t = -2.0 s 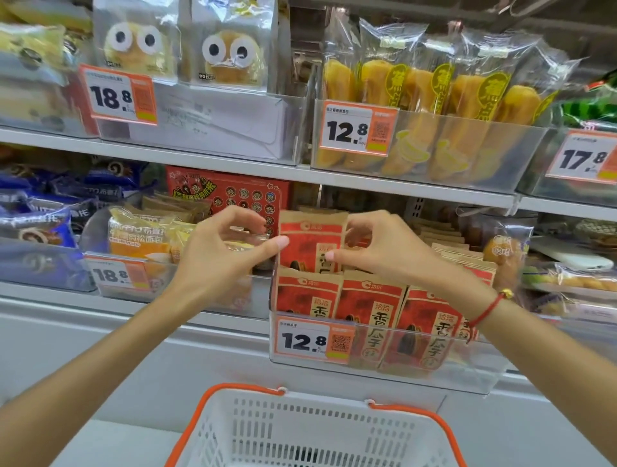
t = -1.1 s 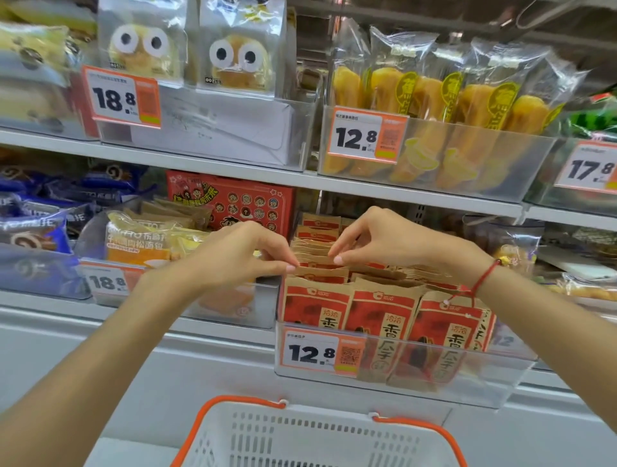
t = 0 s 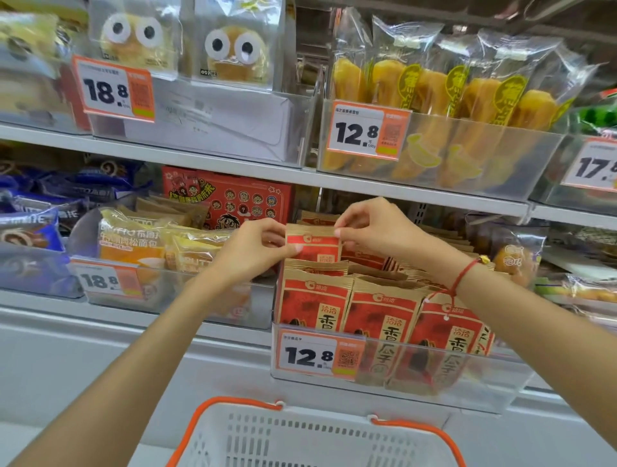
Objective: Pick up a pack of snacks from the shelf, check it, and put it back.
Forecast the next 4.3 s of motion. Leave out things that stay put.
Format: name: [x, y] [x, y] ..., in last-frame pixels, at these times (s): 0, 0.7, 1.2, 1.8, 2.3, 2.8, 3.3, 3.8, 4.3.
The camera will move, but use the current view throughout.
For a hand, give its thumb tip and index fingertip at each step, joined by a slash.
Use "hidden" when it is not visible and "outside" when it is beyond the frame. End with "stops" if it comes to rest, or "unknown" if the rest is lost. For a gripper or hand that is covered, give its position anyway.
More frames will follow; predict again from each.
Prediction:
red and tan sunflower seed packet: [313, 246] [320, 217] [331, 188] [348, 335] [379, 383] [378, 406] [368, 395] [353, 342] [343, 348]
left hand: [304, 248]/[297, 236] [303, 232]/[301, 220] [307, 179]/[309, 186] [322, 327]/[328, 315] [356, 383]/[356, 358] [362, 403]/[356, 377] [351, 390]/[349, 367] [337, 355]/[331, 328] [387, 394]/[347, 351]
right hand: [333, 232]/[332, 234] [334, 205]/[331, 200] [349, 198]/[344, 191] [367, 367]/[360, 341] [397, 351]/[391, 336] [408, 340]/[404, 340] [406, 337]/[391, 339] [385, 390]/[369, 341] [361, 402]/[368, 355]

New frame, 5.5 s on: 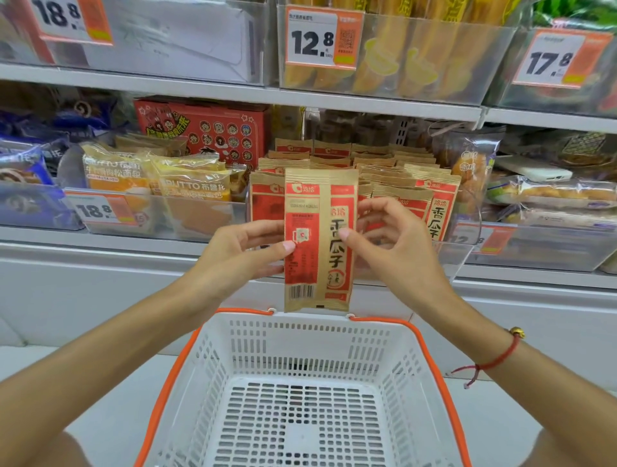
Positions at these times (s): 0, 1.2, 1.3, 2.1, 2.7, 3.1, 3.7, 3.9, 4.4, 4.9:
red and tan sunflower seed packet: [320, 240] [301, 219] [301, 221] [320, 219] [298, 225] [303, 205] [309, 78] [290, 112] [284, 126] [278, 167]
left hand: [294, 244]/[300, 225] [282, 223]/[282, 211] [284, 224]/[282, 213] [293, 216]/[309, 217] [276, 214]/[273, 204] [288, 193]/[278, 179] [256, 123]/[255, 110] [254, 118]/[259, 106] [267, 120]/[262, 100] [272, 158]/[271, 158]
right hand: [336, 230]/[350, 210] [342, 241]/[336, 219] [345, 237]/[338, 219] [308, 266]/[343, 195] [338, 244]/[314, 245] [331, 212]/[320, 196] [315, 99]/[319, 85] [296, 132]/[296, 109] [298, 144]/[291, 118] [292, 158]/[287, 156]

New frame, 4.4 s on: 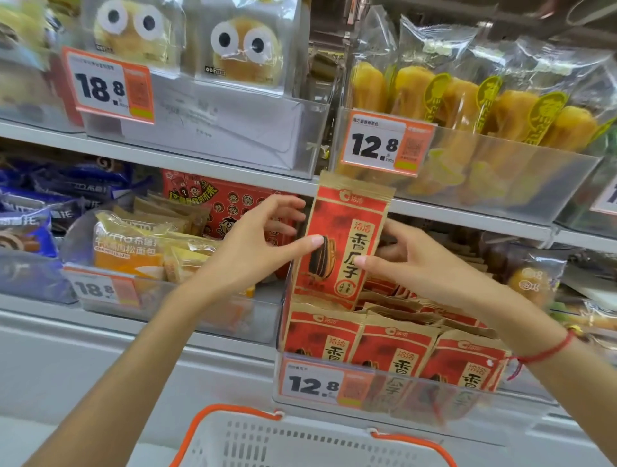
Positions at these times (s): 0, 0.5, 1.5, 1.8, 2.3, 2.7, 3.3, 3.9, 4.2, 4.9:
red and tan sunflower seed packet: [340, 243] [328, 290] [328, 305] [328, 305] [328, 305] [328, 305] [328, 305] [328, 305] [328, 305] hidden
red and tan sunflower seed packet: hidden hidden hidden hidden hidden hidden [321, 273] [336, 236] [331, 207] [390, 406]
left hand: [322, 236]/[315, 205] [321, 277]/[318, 273] [306, 289]/[312, 290] [305, 285]/[309, 287] [307, 252]/[309, 245] [304, 259]/[308, 241] [314, 282]/[305, 249] [323, 229]/[323, 212] [316, 221]/[315, 187] [366, 390]/[367, 357]
right hand: [351, 258]/[343, 223] [341, 273]/[336, 269] [336, 275]/[329, 272] [316, 262]/[322, 252] [334, 263]/[332, 250] [335, 269]/[336, 265] [335, 261]/[338, 258] [344, 248]/[344, 231] [358, 224]/[356, 197] [408, 405]/[406, 372]

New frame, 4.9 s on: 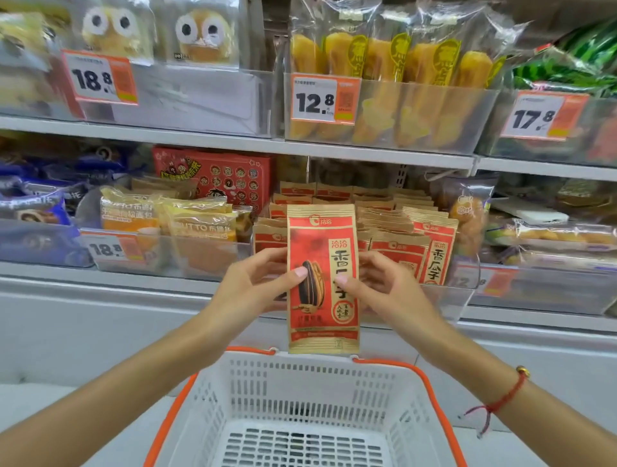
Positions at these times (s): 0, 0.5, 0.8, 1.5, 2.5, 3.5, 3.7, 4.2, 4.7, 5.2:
red and tan sunflower seed packet: [323, 278] [343, 302] [342, 301] [340, 299] [332, 257] [328, 310] [339, 328] [338, 308] [320, 268] [336, 241]
left hand: [303, 267]/[307, 249] [324, 287]/[329, 276] [321, 285]/[328, 280] [322, 292]/[329, 285] [314, 276]/[299, 261] [311, 294]/[329, 290] [324, 311]/[340, 304] [312, 284]/[322, 274] [291, 258]/[297, 247] [287, 223]/[308, 213]
right hand: [334, 274]/[335, 256] [362, 277]/[354, 278] [365, 266]/[355, 273] [365, 269]/[356, 269] [345, 293]/[346, 261] [350, 277]/[353, 265] [356, 279]/[361, 275] [358, 279]/[363, 268] [350, 293]/[355, 261] [353, 280]/[336, 244]

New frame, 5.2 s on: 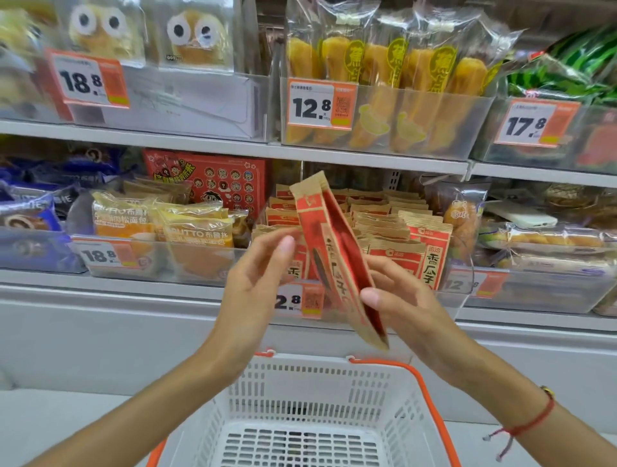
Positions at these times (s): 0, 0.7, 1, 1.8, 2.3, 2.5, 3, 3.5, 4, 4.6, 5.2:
red and tan sunflower seed packet: [338, 258] [327, 154] [343, 149] [306, 186] [279, 220] [284, 226] [287, 235] [287, 235] [287, 235] [287, 235] hidden
red and tan sunflower seed packet: hidden hidden hidden hidden hidden hidden hidden hidden [290, 218] [289, 198] [305, 155]
left hand: [292, 243]/[311, 229] [271, 178]/[279, 160] [259, 227]/[267, 221] [255, 235]/[260, 237] [265, 210]/[275, 210] [267, 216]/[279, 210] [273, 217]/[280, 213] [271, 205]/[277, 204] [272, 203]/[275, 199] [283, 197]/[283, 197] [279, 188]/[284, 171]
right hand: [357, 301]/[338, 260] [345, 149]/[339, 137] [356, 151]/[354, 144] [316, 202]/[312, 187] [285, 174]/[286, 210] [290, 221]/[291, 221] [293, 207]/[295, 204] [296, 221]/[300, 218] [290, 220]/[298, 217] [295, 214]/[292, 208] [316, 170]/[308, 159]

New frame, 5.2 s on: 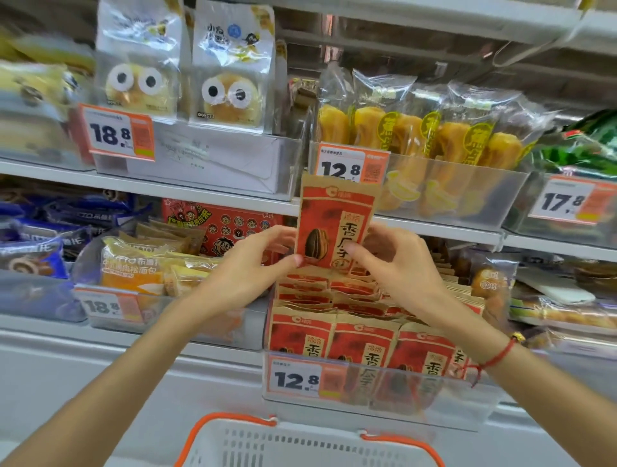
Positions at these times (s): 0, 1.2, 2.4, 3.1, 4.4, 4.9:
red and tan sunflower seed packet: [334, 223] [380, 384] [377, 400] [367, 372] [358, 387] [372, 376]
left hand: [304, 256]/[310, 237] [358, 402]/[352, 365] [361, 399]/[355, 377] [351, 391]/[344, 359] [376, 414]/[344, 352] [368, 405]/[361, 368]
right hand: [346, 241]/[338, 229] [396, 378]/[389, 365] [392, 380]/[390, 363] [388, 395]/[378, 366] [361, 461]/[353, 368] [351, 442]/[395, 356]

